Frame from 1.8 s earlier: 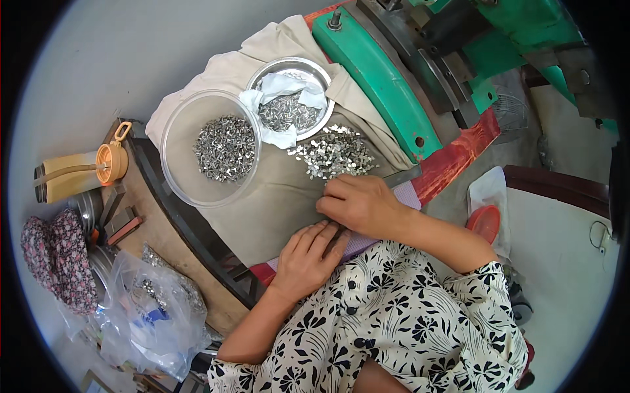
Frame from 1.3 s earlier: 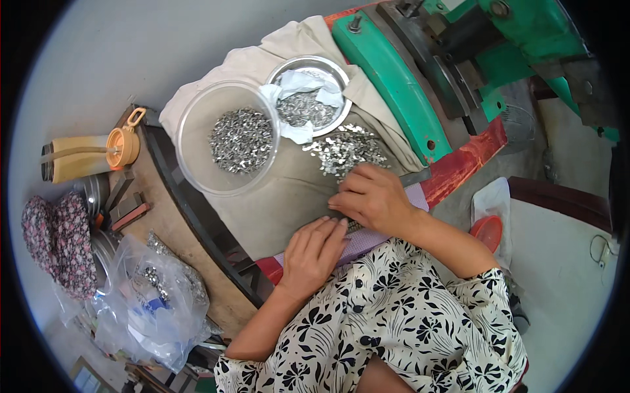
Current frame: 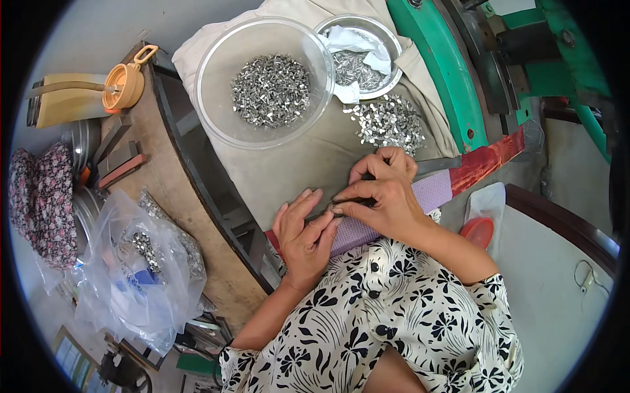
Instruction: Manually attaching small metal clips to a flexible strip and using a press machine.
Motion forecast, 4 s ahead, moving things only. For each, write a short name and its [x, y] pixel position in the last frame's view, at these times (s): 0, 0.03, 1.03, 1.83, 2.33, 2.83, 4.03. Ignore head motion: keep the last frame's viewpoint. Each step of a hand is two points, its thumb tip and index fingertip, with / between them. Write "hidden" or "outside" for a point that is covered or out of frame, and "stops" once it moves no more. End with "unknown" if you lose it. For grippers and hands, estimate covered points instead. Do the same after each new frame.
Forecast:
pinch of small metal pins: [332, 207] [332, 207] [339, 208] [350, 206] [362, 204] [362, 204] [381, 200]
right hand: [340, 210]/[342, 201] [340, 210]/[342, 201] [344, 211]/[349, 202] [356, 208]/[360, 199] [365, 205]/[369, 198] [368, 206]/[372, 198] [384, 203]/[389, 194]

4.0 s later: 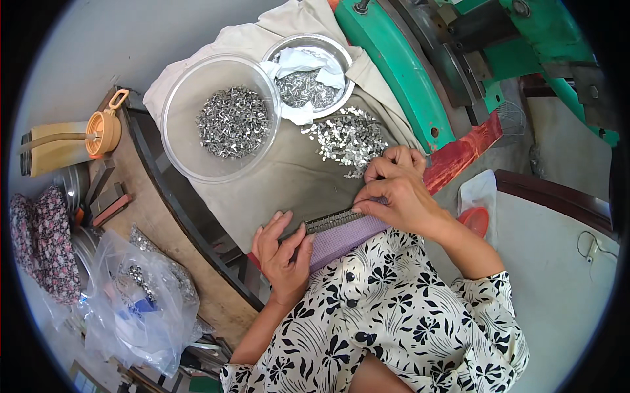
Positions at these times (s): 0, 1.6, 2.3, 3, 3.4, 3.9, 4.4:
right hand: [357, 213]/[361, 203] [365, 209]/[369, 203] [353, 228]/[347, 223] [363, 228]/[360, 225] [395, 207]/[397, 198] [352, 199]/[350, 190] [347, 229]/[339, 226]

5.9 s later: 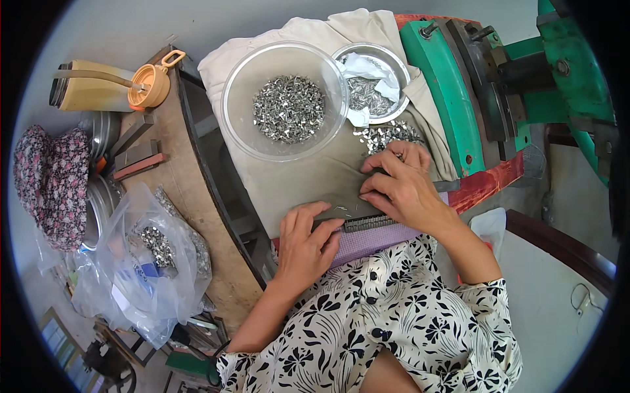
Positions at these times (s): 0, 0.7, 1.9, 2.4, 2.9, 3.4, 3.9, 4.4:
right hand: [371, 199]/[370, 193] [369, 233]/[367, 225] [364, 225]/[365, 220] [404, 199]/[406, 189] [410, 197]/[409, 187] [454, 202]/[458, 190] [440, 204]/[450, 184] [439, 203]/[445, 186]

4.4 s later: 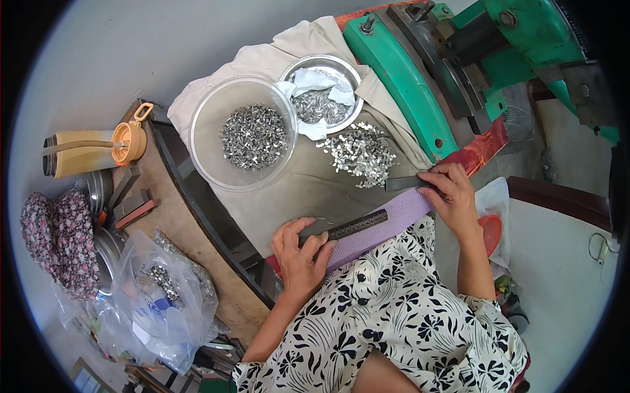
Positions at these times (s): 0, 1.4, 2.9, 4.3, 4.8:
dark slotted metal jig bar: [348, 227] [346, 229] [352, 240] [477, 130] [476, 133]
flat grey metal cover bar: [411, 182] [386, 209] [362, 231] [507, 135] [504, 136]
left hand: [330, 246]/[322, 238] [327, 245]/[321, 235] [331, 253]/[326, 237] [462, 113]/[472, 107] [464, 118]/[474, 112]
right hand: [423, 192]/[424, 173] [402, 216]/[403, 199] [384, 233]/[385, 218] [491, 169]/[500, 160] [490, 173]/[500, 167]

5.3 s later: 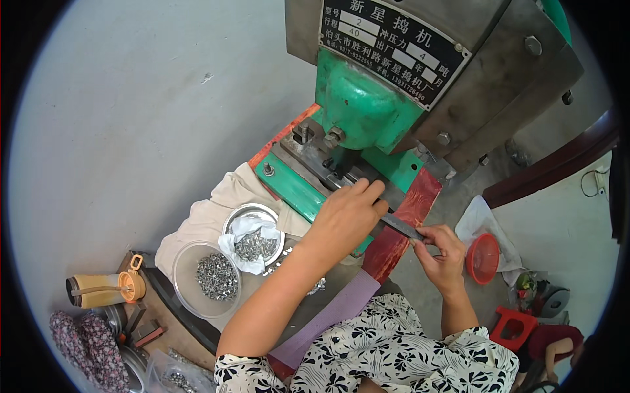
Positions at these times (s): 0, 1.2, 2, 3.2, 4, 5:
dark slotted metal jig bar: [388, 219] [358, 192] [357, 190] [355, 184] [357, 190] [342, 182]
flat grey metal cover bar: [397, 224] [362, 190] [361, 188] [357, 182] [359, 188] [344, 180]
left hand: [373, 219]/[376, 210] [369, 228]/[379, 202] [364, 223]/[370, 198] [374, 221]/[376, 198] [365, 216]/[326, 177] [349, 194]/[314, 158]
right hand: [414, 241]/[420, 231] [387, 224]/[392, 210] [377, 173]/[368, 162] [478, 151]/[476, 140] [539, 104]/[531, 90] [536, 101]/[535, 92]

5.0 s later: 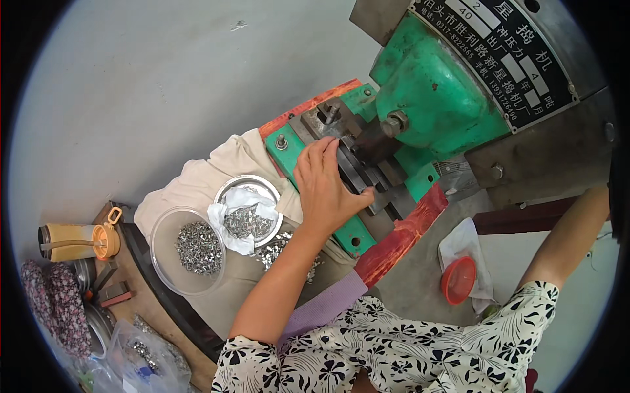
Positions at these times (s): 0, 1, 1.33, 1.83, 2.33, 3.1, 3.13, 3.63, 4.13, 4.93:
dark slotted metal jig bar: [358, 175] [360, 173] [360, 173] [366, 190] [367, 192] [378, 193] [378, 193] [409, 242] [217, 283] [244, 314]
flat grey metal cover bar: [361, 174] [363, 173] [363, 173] [369, 189] [370, 191] [380, 192] [380, 192] [412, 241] [219, 279] [321, 303]

